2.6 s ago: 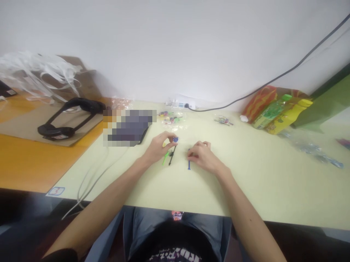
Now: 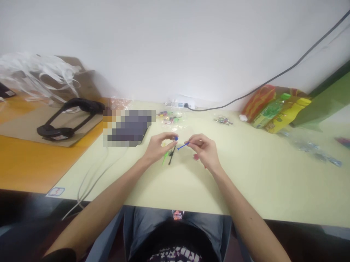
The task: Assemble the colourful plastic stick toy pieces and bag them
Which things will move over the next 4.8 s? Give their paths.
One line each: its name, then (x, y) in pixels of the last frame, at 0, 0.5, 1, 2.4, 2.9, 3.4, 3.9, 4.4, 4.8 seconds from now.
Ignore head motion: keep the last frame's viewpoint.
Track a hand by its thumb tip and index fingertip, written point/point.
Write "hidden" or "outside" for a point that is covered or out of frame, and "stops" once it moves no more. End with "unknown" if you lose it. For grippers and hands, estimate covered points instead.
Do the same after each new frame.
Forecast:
blue round plastic connector: (176, 138) (182, 144) (183, 148) hidden hidden hidden hidden hidden hidden
blue plastic stick: (186, 145) (184, 147) (183, 155) hidden hidden hidden (173, 159) stops
red round plastic connector: (196, 156) (196, 156) hidden hidden hidden (188, 147) (185, 141) (186, 146) (188, 149)
red plastic stick: hidden hidden hidden hidden (201, 158) (195, 152) (200, 146) (194, 150) (190, 152)
left hand: (177, 143)/(178, 137) (182, 148)/(184, 144) (184, 154)/(185, 149) (191, 162)/(193, 156) (190, 160)/(191, 160) (187, 153)/(191, 151) (183, 147)/(187, 142) (186, 152)/(189, 149) (186, 153)/(188, 149)
right hand: (189, 144)/(191, 145) (187, 147)/(190, 144) (185, 152)/(188, 145) (187, 157)/(191, 159) (199, 155)/(204, 156) (198, 151)/(200, 156) (197, 144)/(200, 147) (192, 151)/(194, 150) (190, 153)/(191, 152)

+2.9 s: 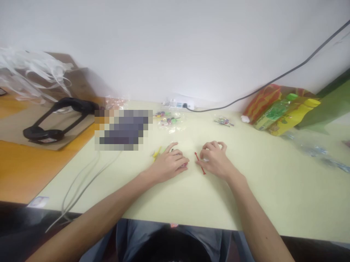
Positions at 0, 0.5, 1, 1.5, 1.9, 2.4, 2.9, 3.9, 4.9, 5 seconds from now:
red round plastic connector: hidden (184, 156) (182, 148) (183, 154) (185, 157) (184, 159) (183, 160) (184, 153) (180, 158) (178, 159)
red plastic stick: (200, 163) (193, 157) (198, 152) (191, 157) (187, 159) (187, 158) (186, 161) (186, 153) (181, 161) (180, 161)
left hand: (187, 166)/(189, 166) (184, 160)/(189, 157) (179, 153)/(184, 148) (183, 159)/(186, 156) (183, 159)/(185, 155) (183, 162)/(185, 157) (184, 162)/(185, 158) (185, 157)/(187, 153) (181, 163)/(182, 161) (179, 162)/(181, 161)
right hand: (197, 161)/(203, 161) (196, 156)/(198, 161) (195, 150)/(198, 153) (189, 158)/(192, 156) (187, 160)/(188, 159) (186, 160)/(188, 159) (186, 161)/(188, 162) (195, 151)/(200, 155) (204, 160)/(207, 158) (204, 161)/(207, 159)

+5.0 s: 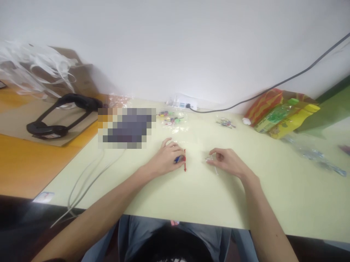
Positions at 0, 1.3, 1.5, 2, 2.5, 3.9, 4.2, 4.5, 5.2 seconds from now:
white round plastic connector: hidden (187, 162) (187, 161) (185, 156) (186, 157) (190, 152) (194, 159) (195, 161) hidden
white plastic stick: (215, 167) (215, 167) (215, 167) (211, 160) (209, 155) (200, 157) (198, 160) (198, 160) (194, 168)
left hand: (184, 162)/(186, 160) (193, 172)/(190, 161) (192, 171)/(186, 162) (190, 161)/(185, 157) (189, 164)/(191, 157) (191, 156)/(192, 148) (194, 163)/(195, 158) (195, 165)/(196, 159) (195, 168)/(197, 165)
right hand: (208, 161)/(210, 159) (208, 162)/(221, 164) (210, 164)/(218, 166) (211, 160)/(211, 160) (209, 154)/(210, 156) (199, 157)/(199, 158) (197, 162)/(197, 161) (196, 163)/(198, 161) (207, 142)/(208, 146)

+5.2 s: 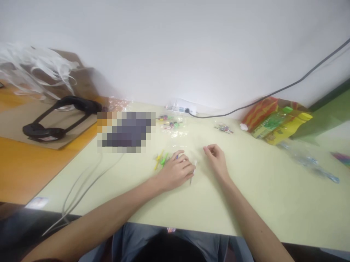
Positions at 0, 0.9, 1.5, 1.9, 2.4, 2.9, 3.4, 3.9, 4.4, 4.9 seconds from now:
white round plastic connector: hidden (188, 163) (188, 163) hidden hidden hidden (218, 165) (227, 175) (226, 175) (231, 179)
white plastic stick: (192, 175) (191, 162) (191, 162) hidden hidden hidden (217, 166) (225, 172) (223, 175) (228, 180)
small clear plastic bag: (184, 142) (189, 133) (168, 138) (134, 163) (137, 164) (169, 153) (167, 158) (166, 156) (170, 154) (168, 158)
yellow plastic stick toy: (159, 159) hidden hidden hidden (187, 159) (204, 151) stops
green plastic stick toy: (164, 161) (164, 161) (164, 161) (176, 167) (189, 173) (205, 160) stops
left hand: (193, 173)/(195, 171) (180, 154)/(181, 139) (157, 151)/(159, 128) (126, 176)/(131, 155) (158, 192)/(166, 167) (180, 155)/(183, 152) (176, 162)/(178, 164) (176, 160)/(175, 163) (175, 157)/(175, 160) (174, 157)/(177, 158)
right hand: (205, 148)/(207, 151) (202, 137)/(201, 143) (178, 142)/(176, 151) (154, 163)/(152, 156) (188, 168)/(181, 161) (216, 158)/(217, 155) (218, 167)/(218, 166) (226, 180)/(233, 175) (229, 183)/(231, 183) (225, 186)/(227, 191)

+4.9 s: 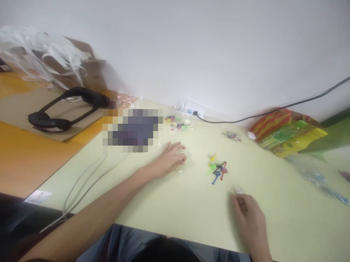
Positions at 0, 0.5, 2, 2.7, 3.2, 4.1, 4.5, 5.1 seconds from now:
white round plastic connector: (238, 190) (241, 193) (231, 213) (190, 164) (191, 160) (182, 164) stops
white plastic stick: (236, 191) (239, 193) (226, 210) (188, 165) (190, 161) (185, 164) (181, 166) (182, 166)
left hand: (182, 161)/(184, 162) (178, 159)/(180, 148) (181, 162)/(183, 165) (178, 160)/(180, 163) (177, 158)/(179, 162) (181, 181)/(189, 155) (183, 177)/(189, 152) (183, 180)/(190, 155)
right hand: (233, 198)/(234, 202) (243, 205)/(244, 209) (240, 218)/(237, 221) (199, 165)/(197, 169) (199, 160)/(198, 163) (192, 167)/(189, 164) (187, 170)/(183, 166) (189, 168)/(190, 151)

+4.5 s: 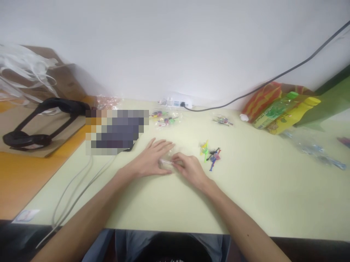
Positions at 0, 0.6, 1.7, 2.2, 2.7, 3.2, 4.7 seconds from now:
white round plastic connector: (166, 162) (166, 164) (168, 165) (168, 164) (167, 162) (158, 157) (158, 157)
white plastic stick: (167, 162) (168, 164) (169, 165) (169, 164) (168, 162) (159, 158) (159, 158)
small clear plastic bag: (167, 159) (168, 159) (170, 159) (169, 159) (171, 157) (172, 155) (166, 151)
yellow plastic stick toy: (203, 148) (203, 148) (203, 148) (203, 148) (203, 148) (203, 148) (179, 160)
left hand: (171, 173)/(175, 147) (172, 176)/(177, 150) (175, 174)/(178, 150) (175, 174)/(179, 151) (173, 171)/(177, 148) (170, 168)/(173, 145) (165, 159)/(165, 137)
right hand: (176, 165)/(170, 162) (177, 163)/(176, 146) (177, 162)/(169, 148) (174, 163)/(170, 150) (174, 161)/(177, 151) (205, 141)/(200, 141) (176, 165)/(181, 161)

